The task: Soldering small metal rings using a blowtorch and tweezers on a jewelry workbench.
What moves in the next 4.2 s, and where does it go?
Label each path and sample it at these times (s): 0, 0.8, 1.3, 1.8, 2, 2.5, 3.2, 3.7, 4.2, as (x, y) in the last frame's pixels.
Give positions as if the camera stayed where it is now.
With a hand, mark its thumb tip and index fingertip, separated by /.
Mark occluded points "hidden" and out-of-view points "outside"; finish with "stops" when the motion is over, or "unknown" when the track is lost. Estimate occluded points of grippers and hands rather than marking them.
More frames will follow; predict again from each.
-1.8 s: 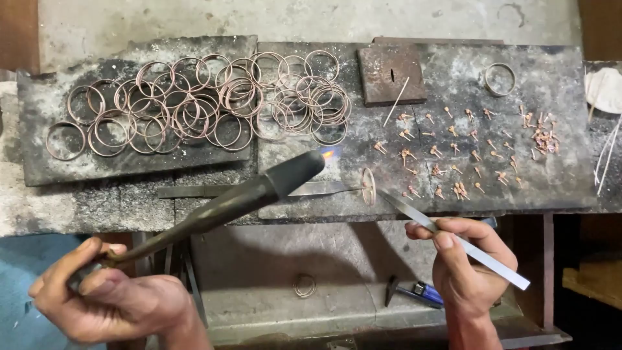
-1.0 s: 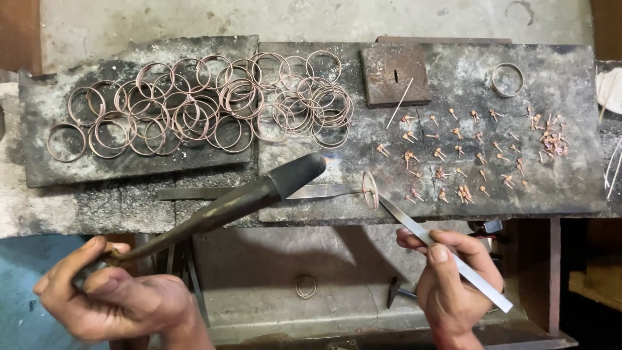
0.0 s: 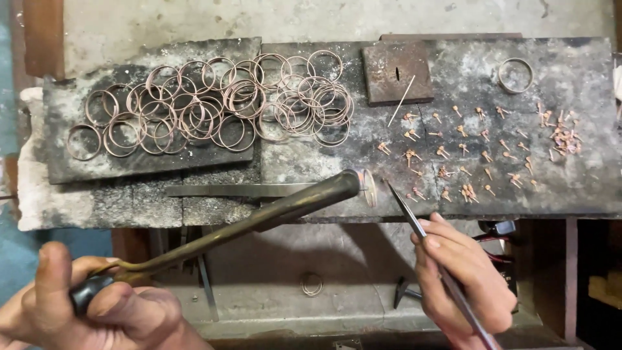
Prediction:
brass blowtorch: (228, 233) (238, 254) (238, 254) (232, 258) (236, 261) (239, 255) (246, 256) stops
straight steel tweezers: (439, 264) (455, 256) (452, 247) (445, 243) (443, 243) (446, 241) (453, 244) stops
left hand: (94, 300)/(49, 244) (97, 325)/(66, 262) (113, 331)/(67, 266) (104, 332)/(65, 270) (105, 331)/(63, 270) (110, 323)/(73, 261) (115, 320)/(78, 259) stops
right hand: (418, 244)/(427, 242) (436, 249)/(445, 240) (440, 244)/(447, 232) (433, 241)/(441, 230) (431, 244)/(440, 231) (437, 238)/(443, 227) (440, 240)/(448, 230) stops

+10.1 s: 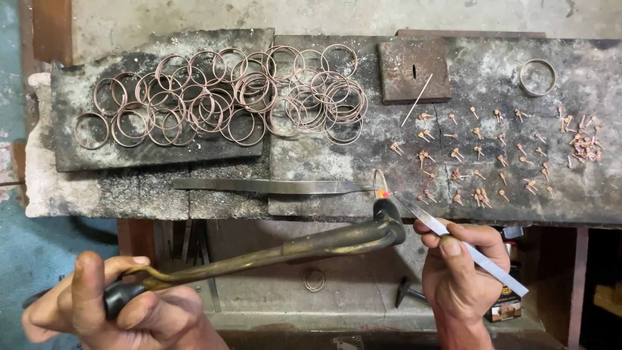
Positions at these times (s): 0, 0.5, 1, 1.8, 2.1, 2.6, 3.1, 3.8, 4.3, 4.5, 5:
brass blowtorch: (259, 258) (225, 242) (226, 241) (216, 219) (219, 103) (390, 108) (385, 101) (388, 110) (389, 109) (390, 111) (370, 99)
straight steel tweezers: (460, 244) (460, 243) (463, 246) (471, 254) (464, 249) (469, 254) (427, 278) (468, 247) (471, 236) (472, 234) (525, 224)
left hand: (133, 312)/(84, 254) (107, 315)/(54, 261) (113, 310)/(59, 257) (107, 287)/(9, 251) (149, 213)/(102, 192) (300, 208)/(292, 182) (295, 198)/(290, 177) (298, 195)/(294, 178) (297, 196)/(291, 178) (297, 195)/(293, 179) (296, 215)/(249, 180)
right hand: (447, 244)/(455, 230) (449, 245)/(455, 230) (463, 248)/(459, 230) (447, 239)/(468, 221) (427, 229)/(441, 218) (425, 225)/(438, 217) (409, 244)/(421, 241) (447, 230)/(441, 220) (440, 215)/(435, 210) (443, 215)/(436, 212) (500, 198)/(500, 182)

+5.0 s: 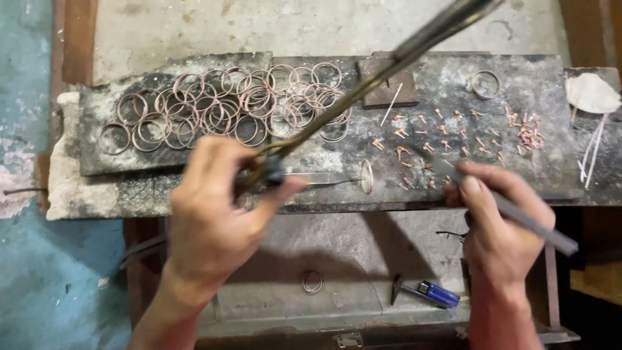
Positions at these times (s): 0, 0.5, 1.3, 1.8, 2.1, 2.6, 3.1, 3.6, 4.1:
brass blowtorch: (355, 95) (217, 174) (264, 217) (270, 217) stops
straight steel tweezers: (489, 197) (479, 147) (453, 217) stops
left hand: (301, 188)/(261, 166) (149, 259)/(132, 229) (175, 264)/(146, 219) (178, 261)/(150, 215) stops
right hand: (466, 178)/(466, 166) (439, 130)/(442, 126) (440, 218)/(447, 206) (437, 221)/(447, 209) (439, 221)/(448, 210) (436, 222)/(445, 208) stops

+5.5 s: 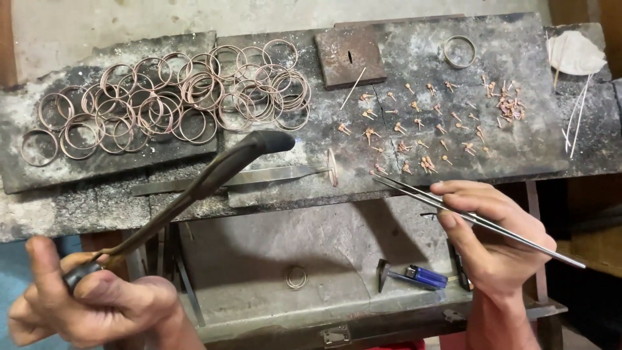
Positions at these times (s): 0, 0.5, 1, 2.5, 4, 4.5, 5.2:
brass blowtorch: (185, 199) (180, 202) (180, 205) (186, 209) (222, 221) stops
straight steel tweezers: (478, 221) (471, 216) (435, 203) (424, 208) (442, 207) (439, 216) (438, 215)
left hand: (79, 289)/(34, 239) (72, 286)/(23, 242) (66, 287)/(23, 245) (74, 284)/(36, 239) (91, 278)/(64, 225) stops
right hand: (442, 210)/(448, 201) (434, 202)/(442, 197) (393, 198)/(400, 187) (414, 203)/(418, 193) (419, 205)/(428, 196) (420, 210)/(430, 204) (418, 210)/(427, 203)

